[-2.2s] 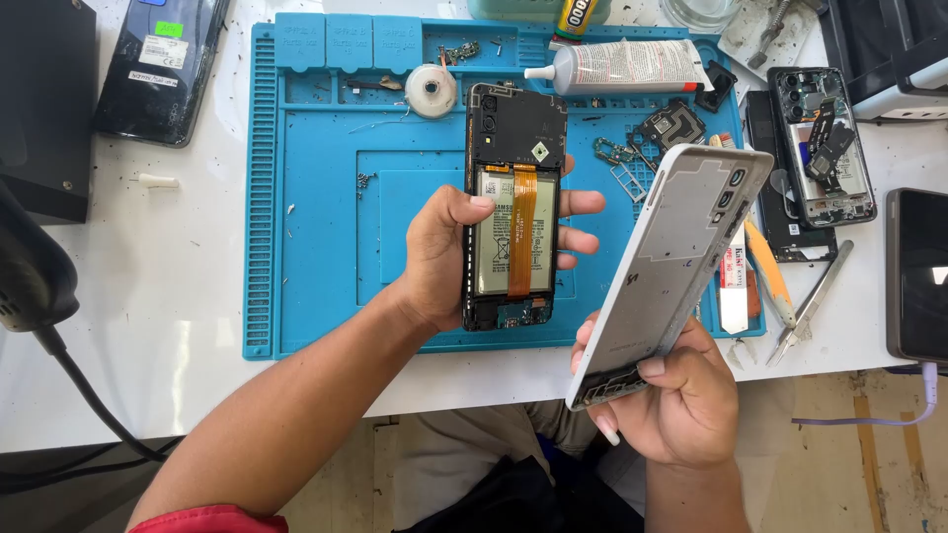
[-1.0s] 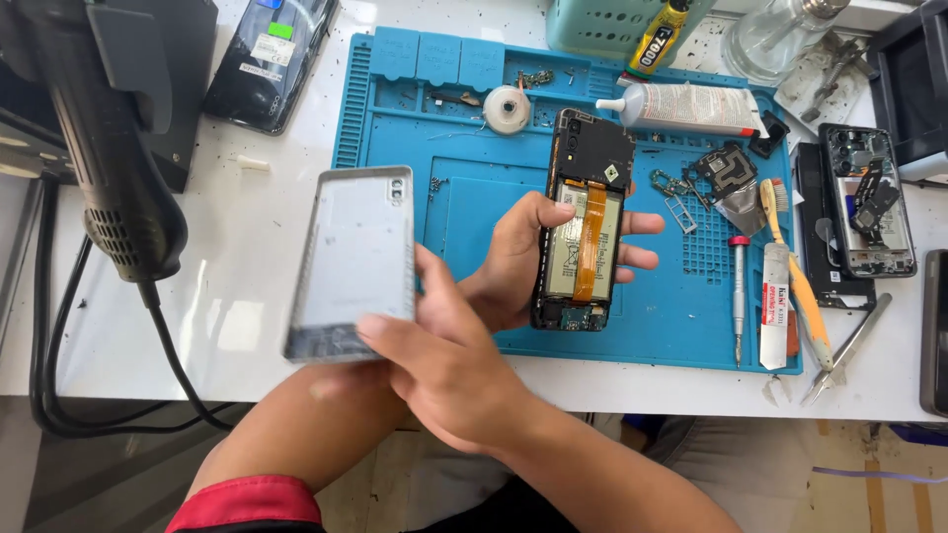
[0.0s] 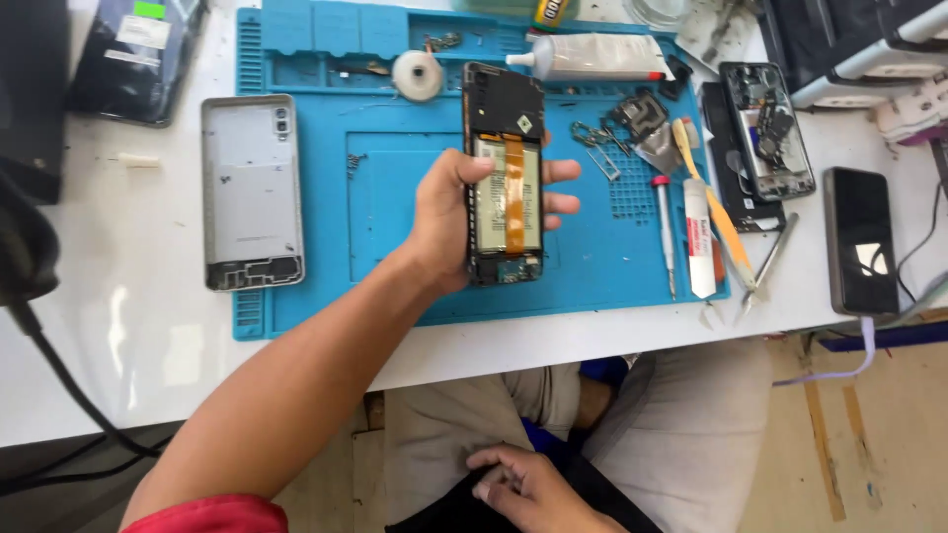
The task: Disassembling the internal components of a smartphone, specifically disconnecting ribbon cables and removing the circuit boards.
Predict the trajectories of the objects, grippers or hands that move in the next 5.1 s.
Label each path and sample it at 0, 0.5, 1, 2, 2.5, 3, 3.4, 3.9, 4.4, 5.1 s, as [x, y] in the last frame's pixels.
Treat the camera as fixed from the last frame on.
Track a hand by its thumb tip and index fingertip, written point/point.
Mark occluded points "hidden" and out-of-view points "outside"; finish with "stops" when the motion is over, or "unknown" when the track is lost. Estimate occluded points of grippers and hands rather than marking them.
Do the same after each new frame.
opened smartphone with orange ribbon cable: [504, 175] [503, 179] [500, 173] [483, 152] [505, 166] [499, 170] [495, 166] [488, 155] [490, 164] [494, 162]
black plastic motherboard cover: [505, 104] [508, 106] [503, 97] [483, 75] [516, 85] [509, 90] [498, 87] [492, 81] [490, 89] [493, 92]
left hand: [489, 166]/[551, 140] [484, 165]/[551, 142] [481, 163]/[551, 137] [456, 119]/[533, 111] [471, 121]/[572, 125] [465, 127]/[567, 129] [429, 108]/[556, 124] [448, 141]/[523, 121] [458, 146]/[529, 130] [462, 142]/[532, 136]
right hand: [478, 486]/[466, 469] [501, 448]/[491, 446] [524, 444]/[511, 438] [590, 399]/[584, 404] [598, 393]/[593, 393] [628, 383]/[621, 381] [586, 385]/[585, 379] [582, 384]/[577, 379] [578, 381]/[585, 369] [596, 403]/[599, 375]

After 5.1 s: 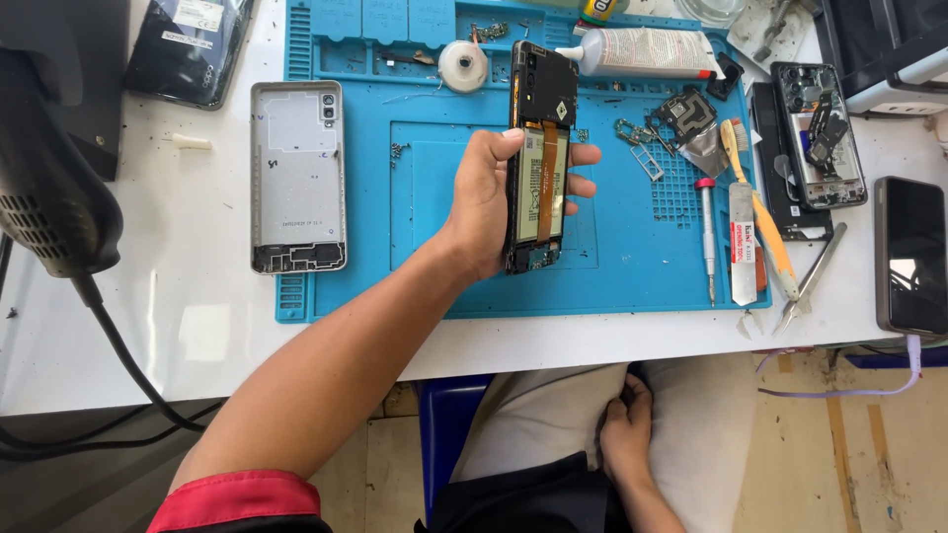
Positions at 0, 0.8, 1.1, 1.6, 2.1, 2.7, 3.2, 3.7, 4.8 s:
opened smartphone with orange ribbon cable: [541, 157] [550, 164] [549, 165] [542, 173] [547, 170] [540, 157] [544, 164] [555, 157] [533, 212]
black plastic motherboard cover: [545, 86] [552, 100] [549, 105] [548, 122] [551, 124] [552, 109] [568, 114] [602, 77] [400, 62]
left hand: [511, 135]/[580, 132] [520, 135]/[596, 131] [521, 133]/[600, 136] [520, 138]/[591, 159] [527, 140]/[596, 163] [520, 129]/[590, 145] [524, 133]/[587, 157] [532, 122]/[604, 128] [527, 154]/[567, 168]
right hand: [618, 406]/[622, 377] [626, 442]/[626, 439] [646, 166]/[651, 120] [592, 131]/[572, 62] [595, 129]/[581, 81] [601, 111]/[593, 70] [589, 118]/[587, 78] [650, 63]/[629, 49] [421, 48]/outside

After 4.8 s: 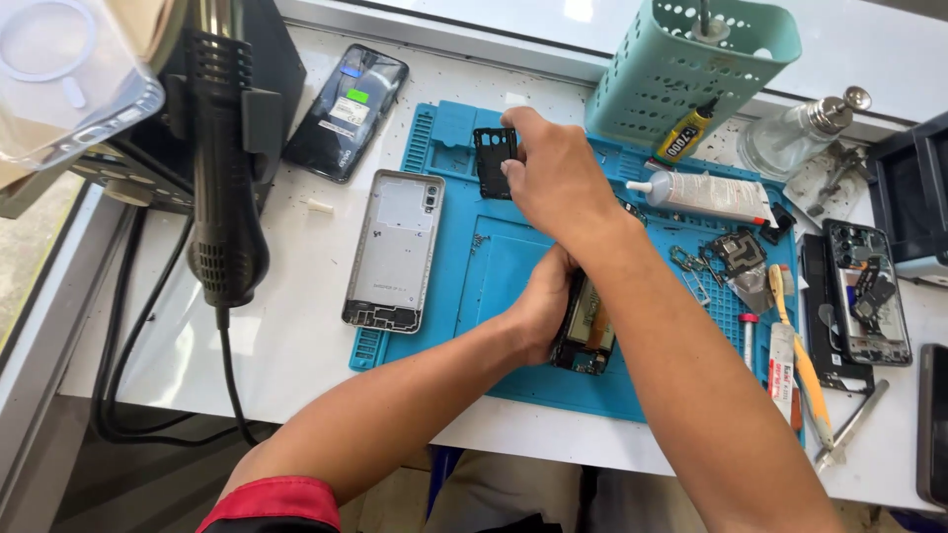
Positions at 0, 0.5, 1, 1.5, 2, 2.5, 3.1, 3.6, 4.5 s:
opened smartphone with orange ribbon cable: [587, 308] [595, 259] [608, 258] [611, 267] [602, 254] [607, 257] [608, 262] [606, 263] [612, 269]
left hand: [591, 259]/[623, 276] [576, 228]/[647, 231] [586, 232]/[665, 249] [594, 245]/[654, 254] [577, 227]/[643, 246] [581, 229]/[639, 244] [587, 234]/[645, 245] [585, 236]/[642, 261] [595, 246]/[650, 261]
right hand: [519, 161]/[512, 119] [653, 181]/[651, 172] [703, 224]/[710, 207] [668, 232]/[701, 193] [654, 232]/[683, 210] [668, 227]/[669, 216] [684, 222]/[676, 212] [678, 224]/[672, 213] [675, 234]/[684, 205]

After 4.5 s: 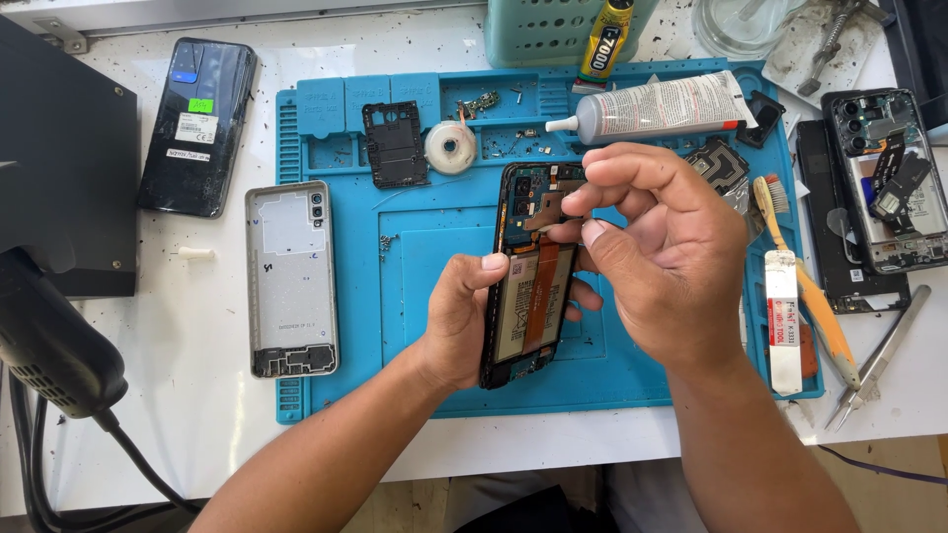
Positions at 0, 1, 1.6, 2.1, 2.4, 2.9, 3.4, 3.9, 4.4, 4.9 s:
opened smartphone with orange ribbon cable: [530, 275] [519, 264] [519, 262] [518, 261] [517, 260] [519, 262] [518, 261] [516, 267] [519, 267] [537, 275]
left hand: [495, 257]/[583, 248] [477, 236]/[559, 244] [477, 235]/[564, 244] [478, 232]/[558, 250] [476, 230]/[560, 248] [474, 229]/[545, 240] [479, 233]/[550, 246] [494, 233]/[527, 269] [475, 230]/[555, 246] [493, 241]/[586, 240]
right hand: [593, 220]/[593, 181] [547, 254]/[529, 226] [554, 250]/[528, 216] [556, 250]/[525, 218] [543, 251]/[514, 216] [576, 243]/[540, 218] [544, 258]/[516, 218] [543, 286]/[506, 222] [579, 259]/[582, 180] [604, 309]/[640, 241]

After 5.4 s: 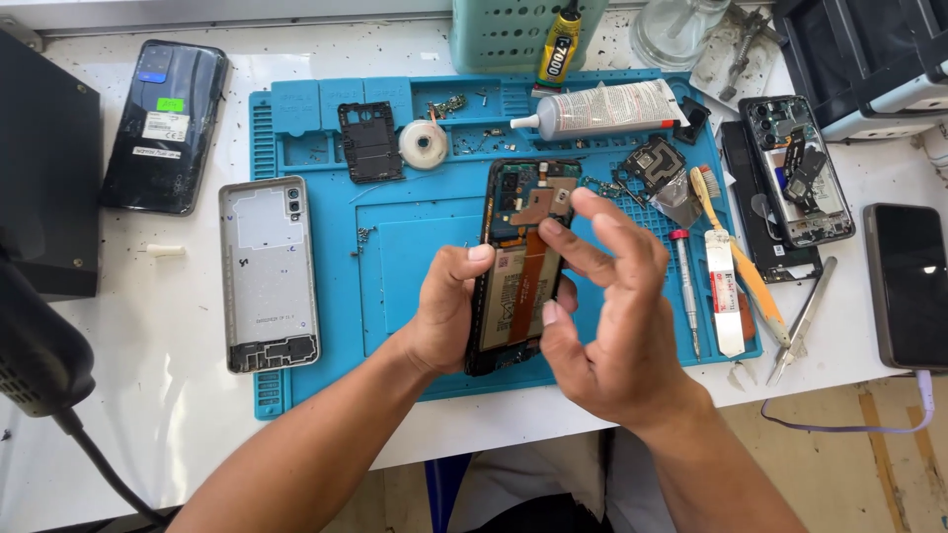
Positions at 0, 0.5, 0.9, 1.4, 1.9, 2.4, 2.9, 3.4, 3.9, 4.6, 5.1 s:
opened smartphone with orange ribbon cable: [521, 268] [547, 300] [549, 300] [537, 262] [550, 248] [569, 253] [560, 253] [501, 263] [491, 256] [529, 261] [534, 263]
left hand: [486, 247]/[561, 277] [510, 292]/[591, 318] [514, 295]/[563, 334] [502, 249]/[591, 222] [531, 238]/[589, 199] [557, 249]/[598, 203] [548, 248]/[590, 204] [441, 204]/[544, 217] [430, 200]/[533, 211] [494, 210]/[570, 211] [500, 211]/[573, 214]
right hand: [564, 305]/[596, 227] [576, 298]/[601, 244] [575, 296]/[605, 261] [701, 331]/[710, 329] [897, 492]/[908, 481] [769, 455]/[772, 453] [744, 449]/[741, 436] [706, 339]/[702, 326] [662, 308]/[659, 300] [771, 396]/[765, 398] [769, 397]/[759, 398]

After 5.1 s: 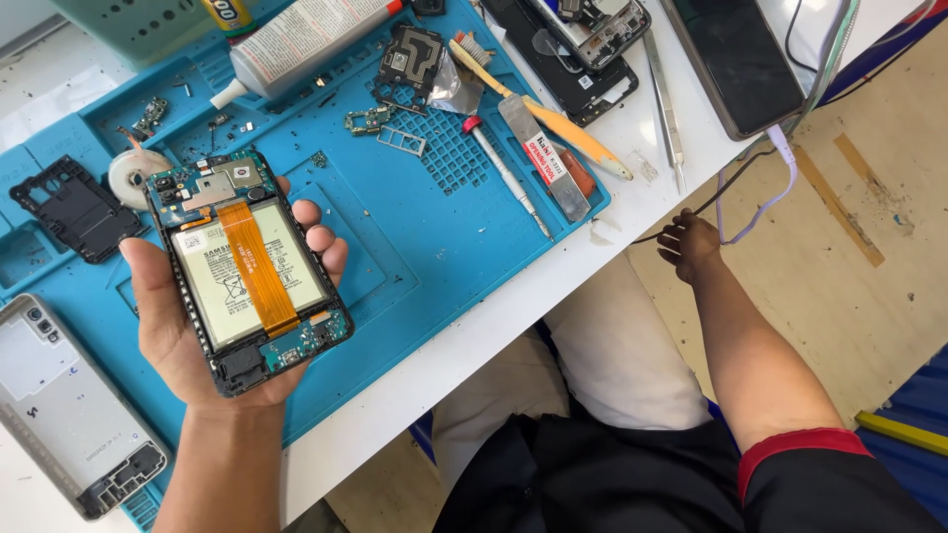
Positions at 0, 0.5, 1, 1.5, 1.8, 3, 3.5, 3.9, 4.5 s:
opened smartphone with orange ribbon cable: [249, 269] [249, 269] [251, 272] [254, 276] [250, 276] [232, 272] [221, 270] [228, 266] [193, 260]
thin dark cable: [687, 218] [692, 215] [719, 177] [712, 180] [712, 232] [697, 230] [756, 195] [735, 260] [758, 263]
lavender charging cable: [770, 204] [770, 204] [770, 204] [770, 204] [770, 204] [770, 204] [777, 189] [774, 192] [770, 224]
left hand: [128, 250]/[277, 186] [134, 247]/[275, 184] [131, 246]/[272, 179] [134, 247]/[277, 184] [128, 249]/[275, 181] [107, 249]/[254, 177] [83, 247]/[238, 173] [93, 249]/[244, 174] [53, 267]/[177, 159]
right hand: [684, 215]/[677, 220] [697, 206]/[684, 218] [698, 168]/[691, 163] [690, 191]/[691, 194] [710, 217]/[702, 227] [717, 197]/[739, 169] [741, 217]/[782, 159] [756, 226]/[771, 169] [798, 217]/[809, 179]

